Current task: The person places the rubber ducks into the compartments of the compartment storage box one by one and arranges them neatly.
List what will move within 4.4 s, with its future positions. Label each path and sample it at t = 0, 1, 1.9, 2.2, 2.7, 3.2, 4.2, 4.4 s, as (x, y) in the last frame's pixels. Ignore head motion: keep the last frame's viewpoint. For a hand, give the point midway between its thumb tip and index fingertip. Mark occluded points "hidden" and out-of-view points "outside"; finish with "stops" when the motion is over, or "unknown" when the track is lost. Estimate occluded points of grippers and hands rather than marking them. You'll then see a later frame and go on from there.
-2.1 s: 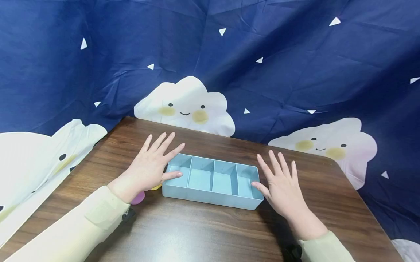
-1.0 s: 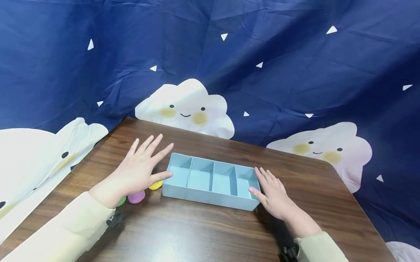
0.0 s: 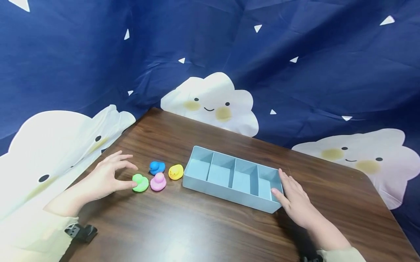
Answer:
green rubber duck: (140, 183) (140, 183) (154, 173) (166, 166) (190, 164) (198, 164) stops
left hand: (143, 178) (143, 181) (157, 171) (169, 165) (192, 161) (201, 163) (205, 166) (204, 167)

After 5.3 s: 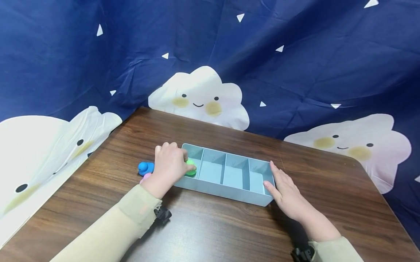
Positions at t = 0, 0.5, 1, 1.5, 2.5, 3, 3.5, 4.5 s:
left hand: (196, 166) (195, 169) (195, 166) (191, 168) (192, 168) (193, 167) (190, 158) (148, 166)

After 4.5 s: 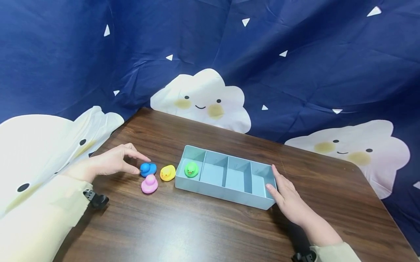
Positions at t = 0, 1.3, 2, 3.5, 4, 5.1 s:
blue rubber duck: (148, 170) (157, 156) (191, 161) (215, 171) (215, 171) (215, 175)
left hand: (150, 167) (161, 154) (195, 159) (223, 170) (223, 170) (221, 174)

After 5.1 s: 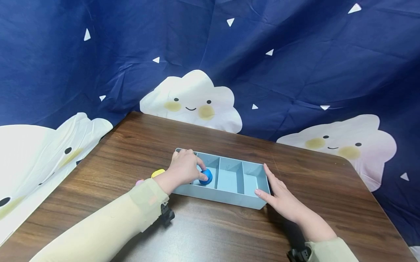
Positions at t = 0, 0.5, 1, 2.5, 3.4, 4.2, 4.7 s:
yellow rubber duck: (158, 173) (158, 173) (158, 173) (158, 173) (158, 175) (165, 139) (197, 148)
left hand: (212, 176) (212, 175) (206, 158) (159, 172) (162, 173) (167, 137) (200, 145)

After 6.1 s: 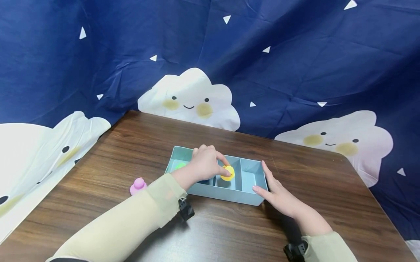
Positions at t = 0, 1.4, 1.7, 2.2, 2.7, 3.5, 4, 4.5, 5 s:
left hand: (235, 172) (234, 176) (233, 176) (232, 176) (232, 173) (150, 164) (142, 179) (146, 182) (147, 181)

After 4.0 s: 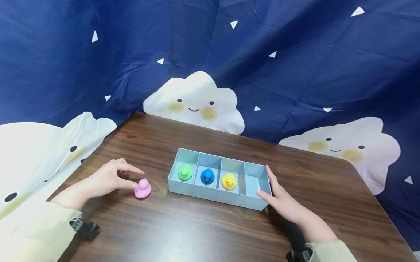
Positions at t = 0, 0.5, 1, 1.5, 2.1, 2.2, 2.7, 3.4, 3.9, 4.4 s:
pink rubber duck: (142, 189) (143, 189) (144, 188) (152, 179) (192, 171) (201, 170) (231, 172) (252, 179) (258, 180) (258, 181)
left hand: (146, 180) (150, 183) (151, 182) (158, 173) (199, 166) (207, 165) (238, 168) (260, 174) (265, 176) (266, 177)

